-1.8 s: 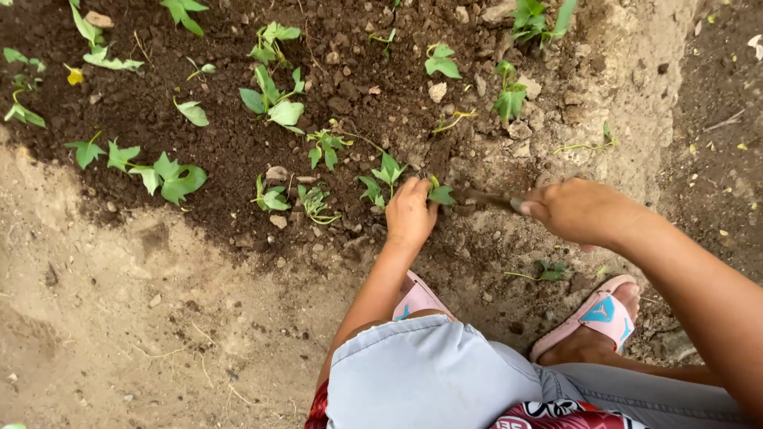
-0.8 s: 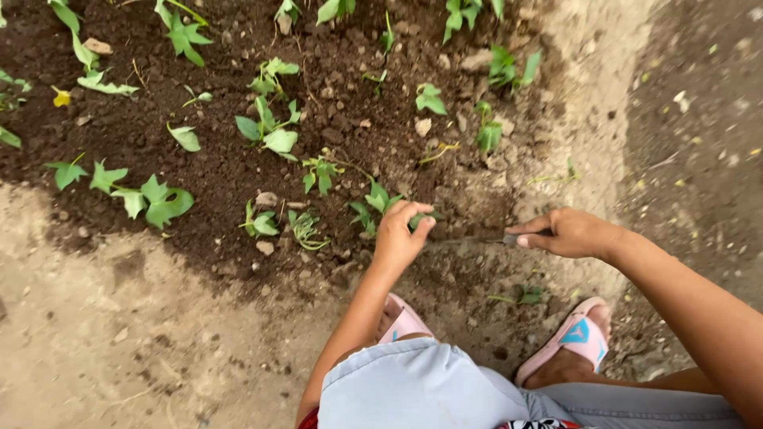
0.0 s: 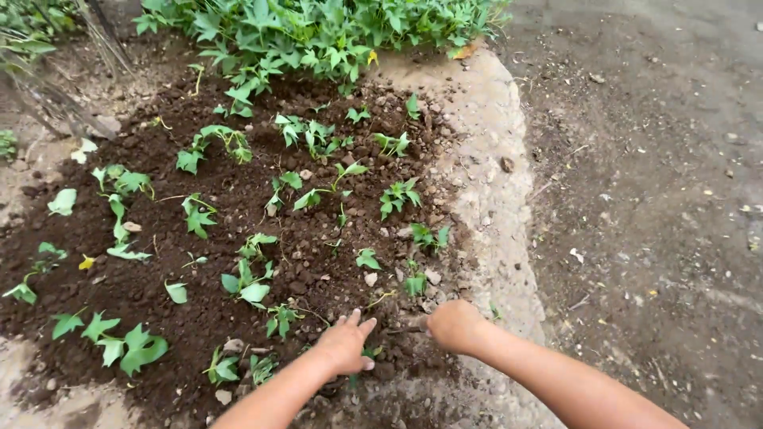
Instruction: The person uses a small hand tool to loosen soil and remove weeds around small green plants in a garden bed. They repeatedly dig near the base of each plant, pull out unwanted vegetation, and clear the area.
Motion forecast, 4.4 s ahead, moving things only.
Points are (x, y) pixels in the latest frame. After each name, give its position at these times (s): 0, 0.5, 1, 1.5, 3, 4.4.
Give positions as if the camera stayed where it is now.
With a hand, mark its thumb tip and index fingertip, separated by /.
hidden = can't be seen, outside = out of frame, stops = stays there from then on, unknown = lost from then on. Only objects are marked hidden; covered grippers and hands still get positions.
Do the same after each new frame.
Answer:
narrow metal garden knife with gray handle: (411, 327) (406, 321) (400, 324) (424, 318) (412, 341) (393, 330)
left hand: (374, 368)/(376, 318) (386, 383)/(374, 334) (379, 396)/(376, 345) (379, 394)/(376, 347) (376, 389)/(375, 353) (373, 396)/(370, 359)
right hand: (444, 326)/(430, 328) (420, 336)/(412, 322) (414, 335)/(409, 321) (443, 309)/(431, 312) (440, 349)/(438, 341) (425, 347)/(408, 328)

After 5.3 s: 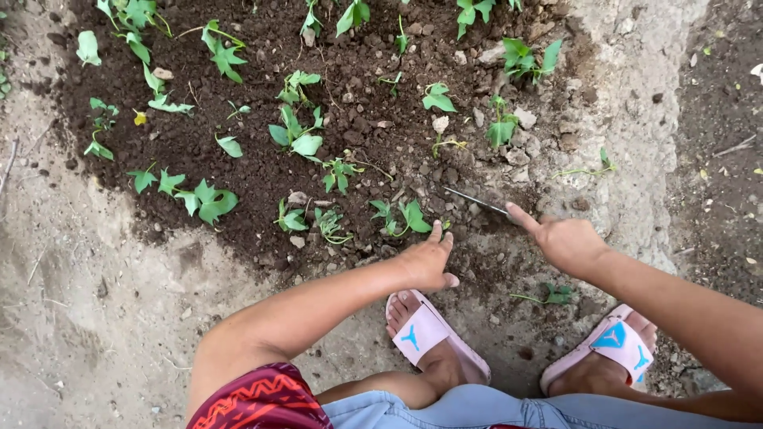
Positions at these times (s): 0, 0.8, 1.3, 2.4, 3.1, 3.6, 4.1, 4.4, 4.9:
narrow metal garden knife with gray handle: (489, 206) (483, 188) (491, 216) (479, 196) (489, 188) (490, 186) (500, 190) (503, 199) (491, 194)
right hand: (543, 234)/(511, 205) (521, 225)/(524, 210) (531, 243)/(535, 236) (518, 224)/(524, 218) (532, 219)/(539, 217) (536, 208)/(538, 200) (544, 214)/(548, 207) (543, 223)/(548, 215) (527, 224)/(529, 213)

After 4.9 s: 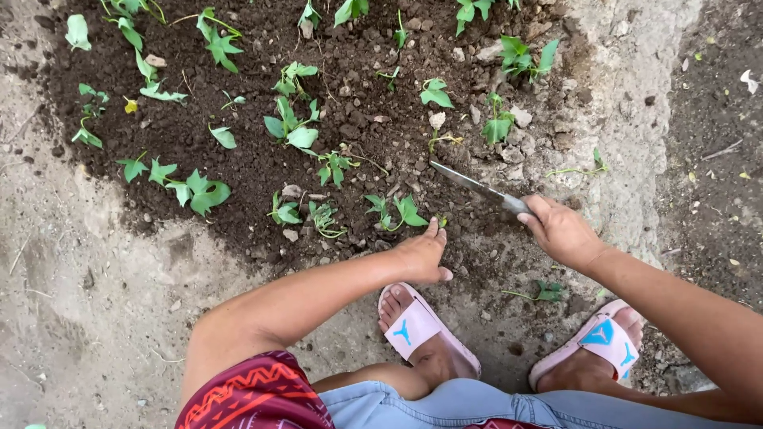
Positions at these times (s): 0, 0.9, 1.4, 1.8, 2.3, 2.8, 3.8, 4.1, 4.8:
narrow metal garden knife with gray handle: (486, 191) (474, 192) (528, 219) (517, 218) (513, 225) (475, 237) (483, 252) (478, 235) (461, 249)
left hand: (451, 280)/(442, 236) (453, 275)/(443, 233) (430, 233)/(438, 211) (433, 218)/(442, 201) (429, 220)/(445, 209) (425, 221)/(436, 207) (422, 217)/(437, 199) (419, 217)/(434, 198) (418, 222)/(435, 201)
right hand: (521, 220)/(523, 209) (513, 215)/(517, 204) (587, 213)/(552, 218) (547, 226)/(541, 219) (540, 235)/(533, 227) (519, 257)/(507, 249) (510, 280)/(494, 256) (503, 255)/(492, 237) (477, 268)/(467, 248)

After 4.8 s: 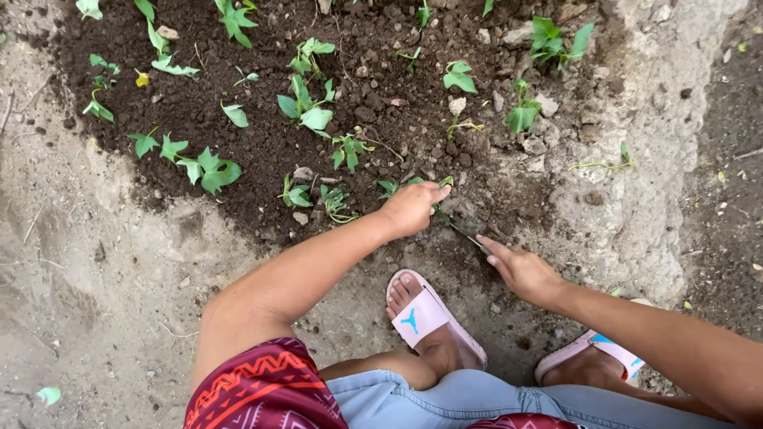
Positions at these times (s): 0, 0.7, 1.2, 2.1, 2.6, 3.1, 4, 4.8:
narrow metal garden knife with gray handle: (475, 241) (490, 204) (489, 209) (501, 190) (530, 212) (510, 196) (488, 168) (494, 174)
left hand: (430, 210)/(449, 189) (418, 211)/(442, 181) (430, 211)/(440, 190) (432, 219)/(442, 190) (422, 225)/(443, 193) (431, 243)/(448, 205) (429, 249)/(444, 214) (427, 224)/(459, 188)
right hand: (490, 260)/(481, 239) (528, 225)/(513, 204) (523, 242)/(513, 220) (533, 226)/(523, 210) (563, 219)/(557, 223) (542, 198)/(542, 200) (512, 188)/(503, 172) (518, 187)/(513, 177)

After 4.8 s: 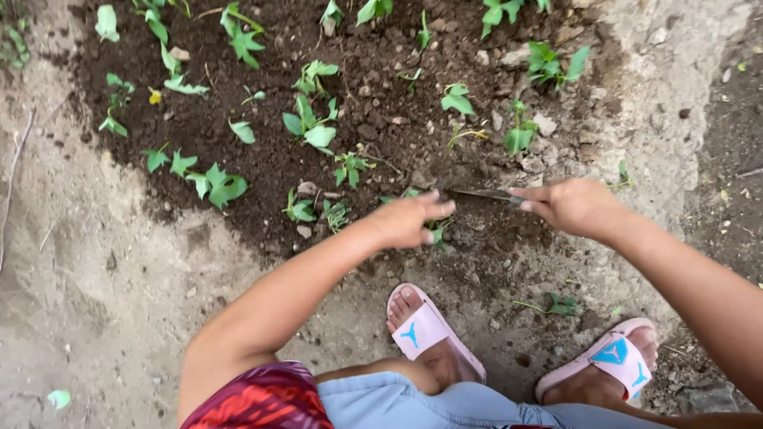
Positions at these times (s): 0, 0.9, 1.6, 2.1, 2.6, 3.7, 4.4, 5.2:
narrow metal garden knife with gray handle: (495, 194) (423, 205) (425, 207) (426, 207) (412, 205) (397, 187) (461, 203) (412, 207)
left hand: (429, 242)/(460, 207) (410, 242)/(409, 236) (411, 241)/(393, 207) (417, 246)/(403, 213) (427, 250)/(418, 217) (406, 193)/(370, 171) (412, 251)/(416, 243) (395, 254)/(404, 251)
right hand: (518, 208)/(514, 197) (439, 223)/(439, 210) (404, 214)/(401, 207) (446, 212)/(442, 203) (427, 214)/(416, 202) (403, 198)/(404, 177) (476, 211)/(470, 201) (424, 219)/(422, 203)

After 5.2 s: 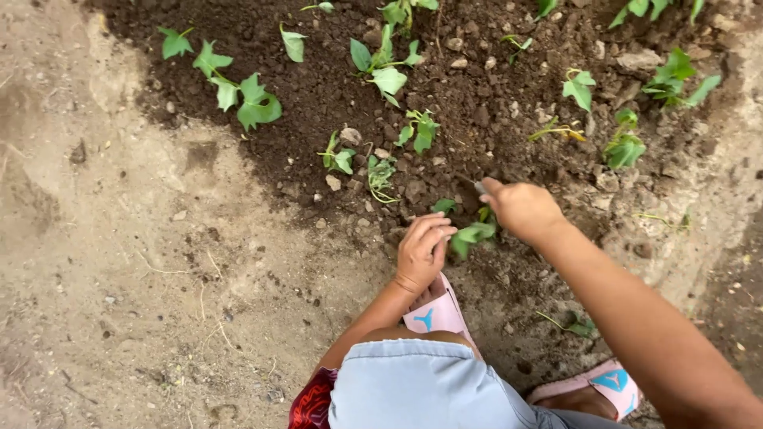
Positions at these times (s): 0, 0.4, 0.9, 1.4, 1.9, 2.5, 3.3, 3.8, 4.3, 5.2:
narrow metal garden knife with gray handle: (476, 186) (473, 177) (452, 173) (426, 243) (436, 235) (429, 236) (415, 226) (430, 239) (457, 231) (503, 250)
left hand: (444, 232)/(456, 231) (409, 199)/(365, 174) (398, 203)/(385, 179) (358, 181)/(349, 162) (330, 178)/(324, 162) (380, 177)/(372, 159) (387, 180)/(389, 159) (389, 178)/(392, 158) (386, 180)/(387, 159) (453, 195)/(464, 188)
right hand: (487, 203)/(486, 184) (493, 200)/(496, 184) (480, 195)/(473, 171) (458, 263)/(437, 246) (475, 262)/(456, 240) (453, 263)/(436, 239) (435, 251)/(418, 231) (459, 263)/(444, 244) (494, 257)/(475, 237) (538, 272)/(520, 244)

